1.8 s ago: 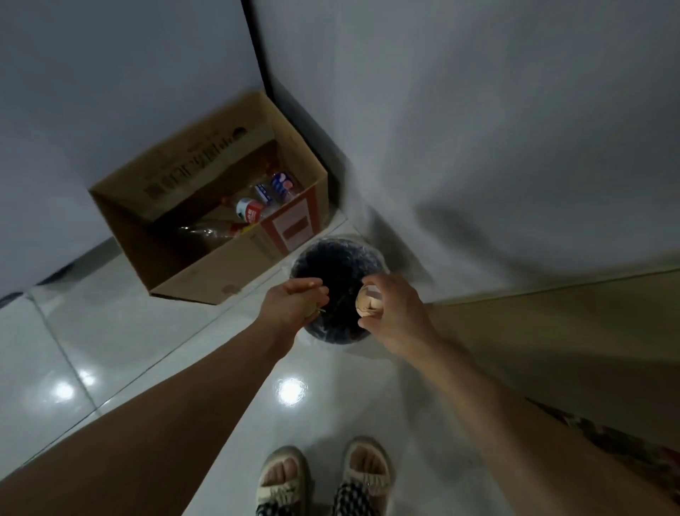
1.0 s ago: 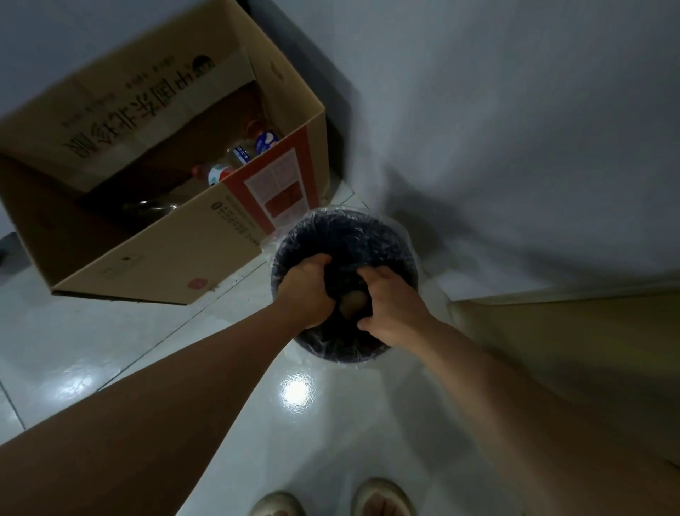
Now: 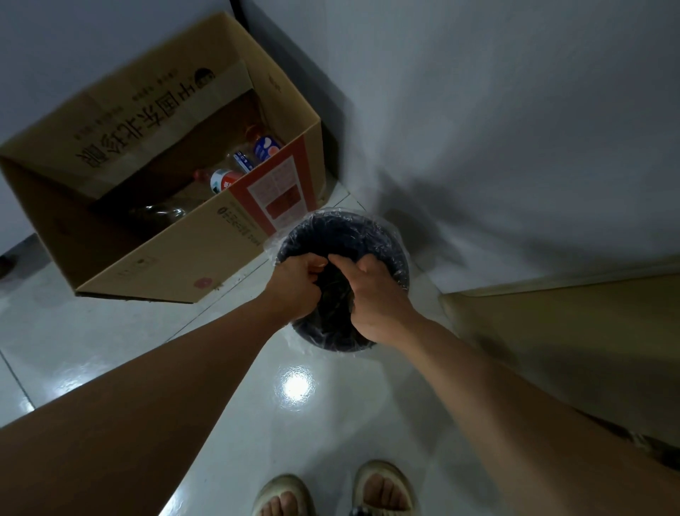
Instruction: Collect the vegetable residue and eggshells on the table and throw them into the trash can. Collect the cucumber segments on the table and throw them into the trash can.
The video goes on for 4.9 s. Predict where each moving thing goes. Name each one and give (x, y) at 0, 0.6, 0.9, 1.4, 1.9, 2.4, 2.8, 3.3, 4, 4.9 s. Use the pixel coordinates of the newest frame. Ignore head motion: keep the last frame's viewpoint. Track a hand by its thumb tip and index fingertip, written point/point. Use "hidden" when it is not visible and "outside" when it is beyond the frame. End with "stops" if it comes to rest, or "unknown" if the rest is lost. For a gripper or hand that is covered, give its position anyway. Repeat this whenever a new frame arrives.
left hand: (307, 291)/(325, 261) (319, 299)/(321, 250) (300, 298)/(305, 242) unknown
right hand: (355, 299)/(330, 249) (368, 312)/(349, 268) (360, 315)/(350, 261) unknown

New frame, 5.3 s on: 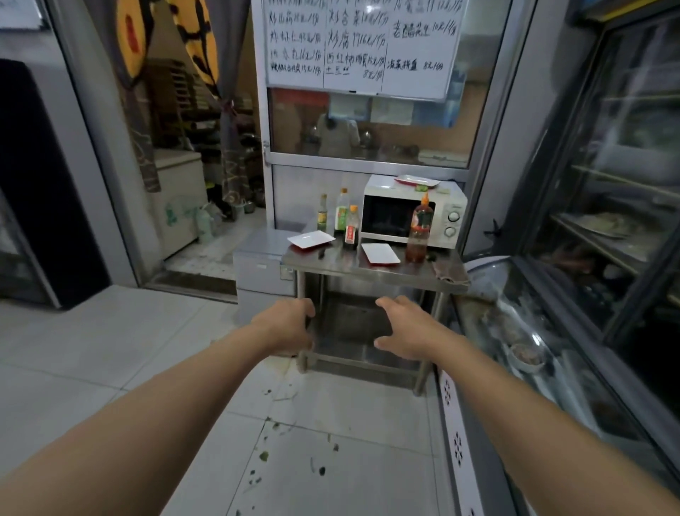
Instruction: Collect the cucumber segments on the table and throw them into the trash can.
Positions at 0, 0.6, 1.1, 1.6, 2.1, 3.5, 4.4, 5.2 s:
dark green cucumber segment: (322, 253) (322, 253) (322, 253) (322, 253) (324, 253) (401, 239) (400, 249) (410, 208)
dark green cucumber segment: hidden (431, 257) (431, 257) (431, 257) (431, 257) (431, 257) (430, 259) (449, 207)
left hand: (311, 344)/(314, 311) (319, 253)/(321, 241) (318, 241)/(318, 233) (323, 247)/(318, 241) (326, 253)/(321, 250) (398, 238)/(400, 236) (401, 247)/(401, 246) (409, 209)/(412, 205)
right hand: (374, 340)/(377, 297) (359, 252)/(366, 234) (352, 239)/(355, 228) (352, 242)/(352, 234) (355, 249)/(358, 242) (432, 245)/(435, 243) (429, 260)/(429, 256) (448, 211)/(450, 207)

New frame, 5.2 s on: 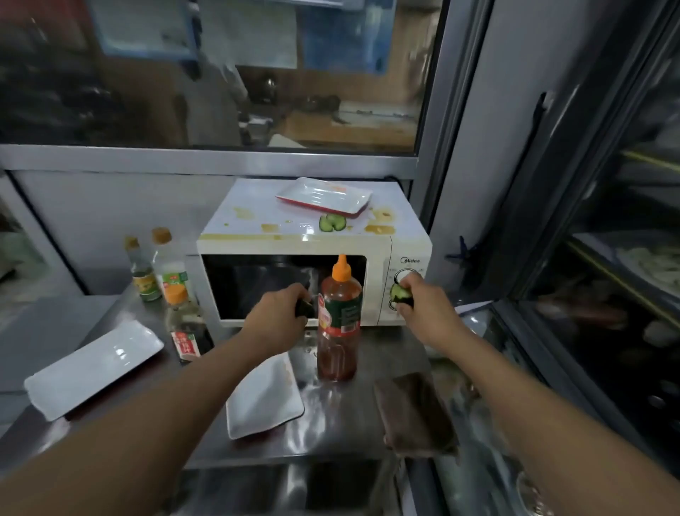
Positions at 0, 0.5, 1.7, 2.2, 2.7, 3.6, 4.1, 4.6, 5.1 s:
dark green cucumber segment: (304, 309) (276, 276) (280, 228) (277, 231) (281, 232) (292, 228) (290, 219) (350, 232) (450, 337)
dark green cucumber segment: (401, 294) (381, 245) (324, 221) (319, 219) (315, 220) (325, 210) (337, 195) (402, 214) (535, 335)
left hand: (301, 314)/(307, 298) (271, 283)/(278, 263) (283, 228)/(282, 218) (275, 234)/(279, 221) (278, 235)/(282, 222) (293, 231)/(294, 219) (287, 223)/(291, 210) (346, 236)/(355, 218) (445, 345)/(460, 326)
right hand: (398, 302)/(402, 288) (375, 253)/(381, 233) (323, 219)/(328, 212) (311, 224)/(323, 212) (317, 223)/(319, 213) (323, 215)/(324, 207) (336, 200)/(335, 193) (395, 218)/(397, 210) (527, 343)/(525, 326)

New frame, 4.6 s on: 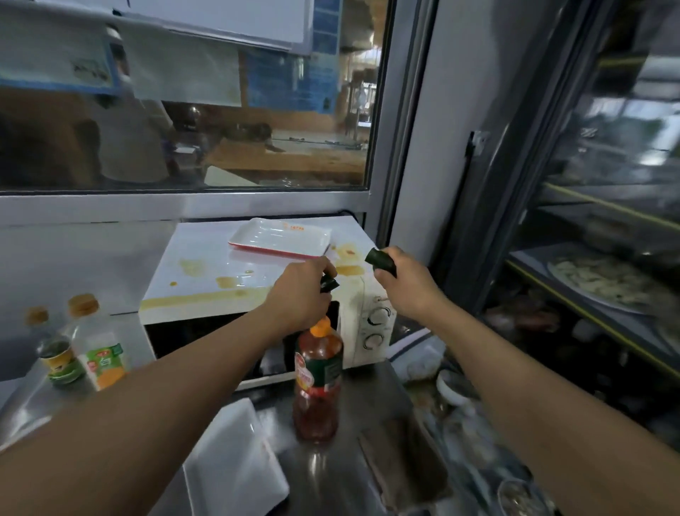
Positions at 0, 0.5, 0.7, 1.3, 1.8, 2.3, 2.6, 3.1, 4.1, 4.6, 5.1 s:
dark green cucumber segment: (328, 284) (455, 392) (558, 514) outside hidden hidden hidden hidden hidden hidden hidden
dark green cucumber segment: (380, 261) (535, 378) outside hidden hidden hidden hidden hidden hidden hidden hidden
left hand: (326, 289)/(332, 268) (453, 402)/(461, 377) outside/(566, 495) outside unknown
right hand: (375, 265)/(374, 255) (531, 388)/(523, 369) outside/(668, 498) unknown

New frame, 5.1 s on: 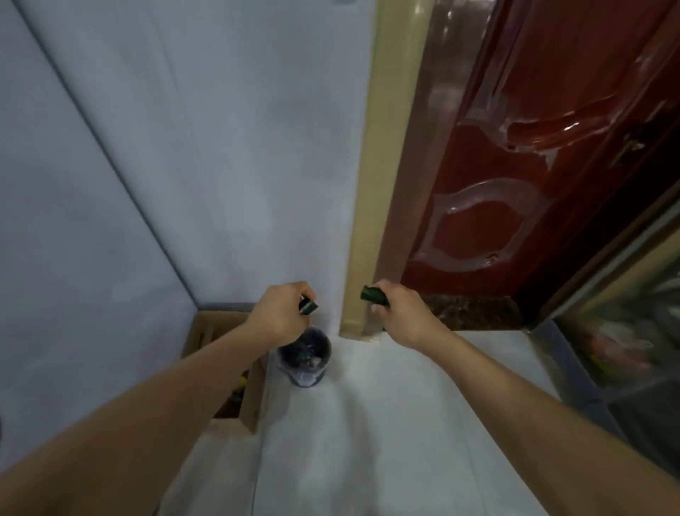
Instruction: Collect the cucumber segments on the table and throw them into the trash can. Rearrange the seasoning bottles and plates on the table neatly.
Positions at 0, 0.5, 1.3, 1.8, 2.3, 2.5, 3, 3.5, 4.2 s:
dark green cucumber segment: (307, 306) (293, 282) (309, 303) (304, 348) (299, 357) hidden hidden hidden hidden
dark green cucumber segment: (374, 296) (340, 267) (328, 280) (315, 325) (309, 347) hidden hidden hidden hidden
left hand: (306, 313)/(311, 299) (296, 283)/(295, 275) (316, 302)/(308, 299) (309, 347)/(300, 345) (303, 359)/(293, 356) (304, 357)/(295, 353) (302, 330)/(293, 326) (295, 301)/(282, 296) (283, 350)/(241, 347)
right hand: (376, 302)/(375, 298) (341, 270)/(339, 268) (328, 281)/(323, 280) (317, 326)/(313, 325) (310, 351)/(302, 344) (316, 349)/(305, 340) (320, 318)/(302, 308) (321, 283)/(296, 274) (295, 296)/(240, 290)

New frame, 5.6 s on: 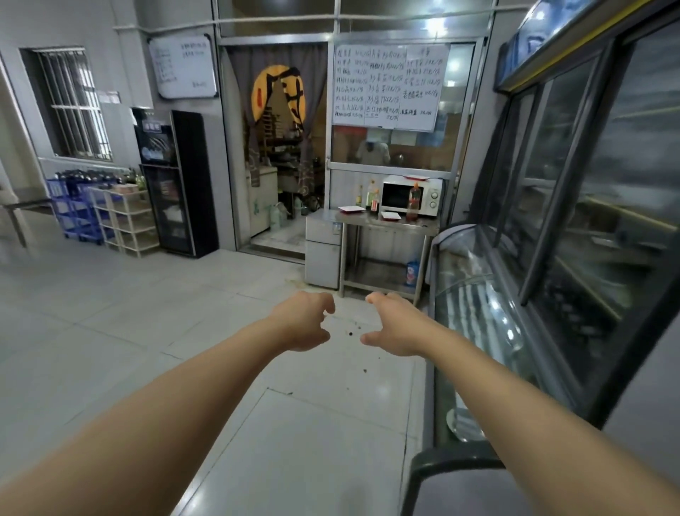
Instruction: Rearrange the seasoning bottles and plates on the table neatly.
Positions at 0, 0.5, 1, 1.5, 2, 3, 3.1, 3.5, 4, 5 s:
left hand: (326, 332)/(332, 308) (318, 253)/(322, 242) (319, 213)/(324, 207) (337, 199)/(339, 195) (342, 191)/(343, 188) (361, 188)/(362, 186) (362, 188)/(362, 186) (364, 186)/(365, 184) (380, 189)/(382, 187) (387, 198)/(388, 196)
right hand: (358, 335)/(366, 292) (341, 252)/(348, 236) (339, 217)/(346, 205) (352, 194)/(357, 186) (355, 188)/(359, 182) (375, 187)/(379, 183) (375, 187)/(380, 183) (379, 187)/(385, 185) (397, 188)/(405, 186) (408, 195)/(418, 194)

